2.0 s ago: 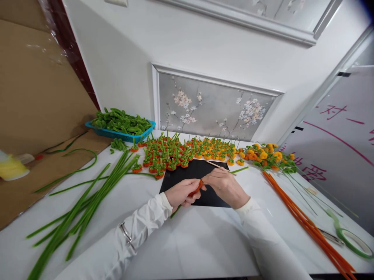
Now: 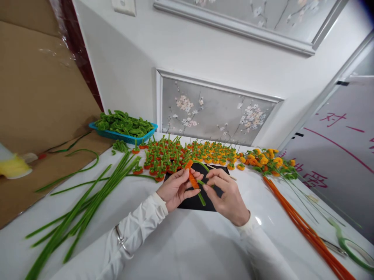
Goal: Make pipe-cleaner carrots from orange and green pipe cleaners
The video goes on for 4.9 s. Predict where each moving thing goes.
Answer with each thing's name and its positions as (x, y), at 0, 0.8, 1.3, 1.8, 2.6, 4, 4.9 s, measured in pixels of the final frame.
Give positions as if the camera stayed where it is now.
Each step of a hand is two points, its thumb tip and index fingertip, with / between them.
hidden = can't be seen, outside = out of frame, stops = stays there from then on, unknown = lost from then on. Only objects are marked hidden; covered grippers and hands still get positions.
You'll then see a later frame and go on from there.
orange pipe-cleaner coil with green stem: (192, 177) (190, 175) (193, 177) (190, 175) (192, 171) (198, 174) (201, 182)
left hand: (190, 172)/(193, 172) (184, 167)/(189, 169) (190, 171)/(193, 171) (185, 170)/(190, 170) (198, 177)/(197, 178) (200, 179)/(201, 181) (207, 187)/(201, 170)
right hand: (207, 186)/(207, 190) (206, 189)/(204, 192) (202, 188)/(196, 187) (206, 185)/(200, 186) (203, 186)/(199, 186) (203, 193)/(197, 189) (213, 180)/(211, 177)

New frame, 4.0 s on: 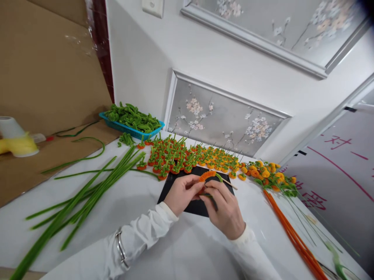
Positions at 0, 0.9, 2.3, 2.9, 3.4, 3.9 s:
orange pipe-cleaner coil with green stem: (205, 177) (207, 186) (211, 181) (214, 179) (211, 182) (213, 185)
left hand: (206, 183)/(207, 184) (213, 191)/(208, 174) (206, 184)/(205, 179) (206, 181)/(205, 176) (205, 180)/(205, 177) (207, 185)/(208, 183)
right hand: (207, 197)/(202, 192) (219, 185)/(217, 182) (221, 184)/(218, 177) (224, 185)/(222, 183) (221, 192)/(220, 192) (221, 192)/(219, 192)

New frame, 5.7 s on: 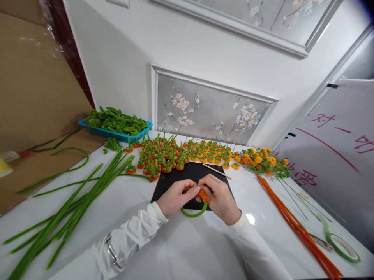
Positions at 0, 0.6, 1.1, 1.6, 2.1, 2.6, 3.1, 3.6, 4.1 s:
orange pipe-cleaner coil with green stem: (203, 195) (196, 198) (196, 190) (194, 189) (196, 184) (196, 187) (199, 188) (200, 191) (197, 195)
left hand: (202, 188)/(200, 196) (201, 189)/(196, 198) (199, 187)/(200, 193) (197, 186)/(199, 193) (198, 189)/(202, 175) stops
right hand: (203, 185)/(199, 192) (226, 171)/(224, 174) (237, 169)/(235, 171) (203, 185)/(198, 189) (212, 181)/(202, 178) (205, 189)/(194, 185) (205, 190)/(195, 187) (206, 188)/(197, 187) (197, 195)/(192, 194)

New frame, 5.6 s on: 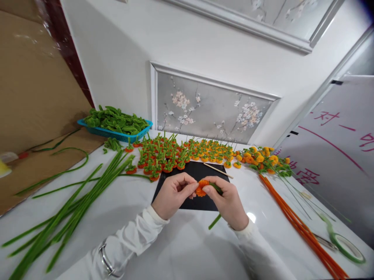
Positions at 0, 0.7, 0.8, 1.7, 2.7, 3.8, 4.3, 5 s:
left hand: (199, 184)/(197, 189) (197, 185)/(201, 186) (199, 188)/(202, 186) (199, 197)/(205, 177) (204, 199)/(200, 190) (199, 186)/(197, 181) (196, 182)/(195, 181) (194, 176)/(201, 184)
right hand: (204, 187)/(201, 184) (205, 186)/(202, 182) (206, 185)/(202, 182) (208, 183)/(201, 183) (210, 186)/(208, 193) (204, 189)/(198, 193) (199, 194)/(197, 182) (206, 189)/(202, 193)

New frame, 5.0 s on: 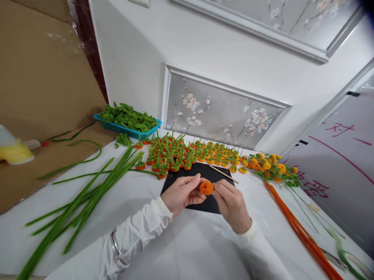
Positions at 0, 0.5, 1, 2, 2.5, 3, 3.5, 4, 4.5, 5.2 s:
orange pipe-cleaner coil with green stem: (206, 187) (210, 184) (207, 185) (205, 190) (202, 192) (205, 192) (201, 190) (215, 184) (207, 191) (212, 188)
left hand: (204, 176)/(209, 184) (207, 189)/(213, 185) (205, 186)/(214, 185) (210, 184)/(208, 179) (208, 184)/(207, 189) (207, 196)/(216, 195) (201, 193)/(213, 185) (209, 188)/(210, 175) (210, 191)/(208, 185) (210, 186)/(209, 182)
right hand: (214, 189)/(209, 193) (214, 189)/(216, 200) (210, 192)/(210, 196) (213, 191)/(205, 193) (209, 197)/(203, 185) (213, 192)/(207, 194) (210, 193)/(207, 196) (220, 185)/(215, 188) (216, 194)/(209, 196) (214, 188)/(214, 196)

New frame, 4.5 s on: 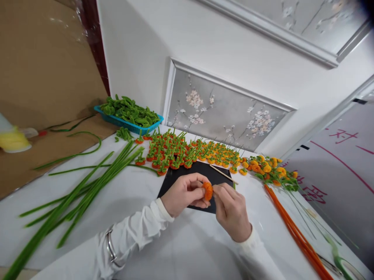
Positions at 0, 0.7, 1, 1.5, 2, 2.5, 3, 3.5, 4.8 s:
orange pipe-cleaner coil with green stem: (207, 191) (213, 188) (208, 189) (209, 197) (209, 188) (210, 198) (211, 188) (209, 185) (211, 190)
left hand: (212, 191)/(210, 185) (212, 186)/(210, 182) (211, 189)/(207, 186) (204, 193)/(214, 196) (215, 198)/(212, 185) (208, 200)/(221, 195) (212, 188)/(211, 183) (206, 187)/(209, 184) (213, 191)/(214, 193)
right hand: (216, 194)/(209, 196) (215, 188)/(215, 197) (215, 191)/(211, 198) (210, 195)/(211, 204) (211, 188)/(207, 192) (212, 198)/(218, 202) (215, 186)/(210, 188) (214, 188)/(209, 185) (213, 190)/(212, 191)

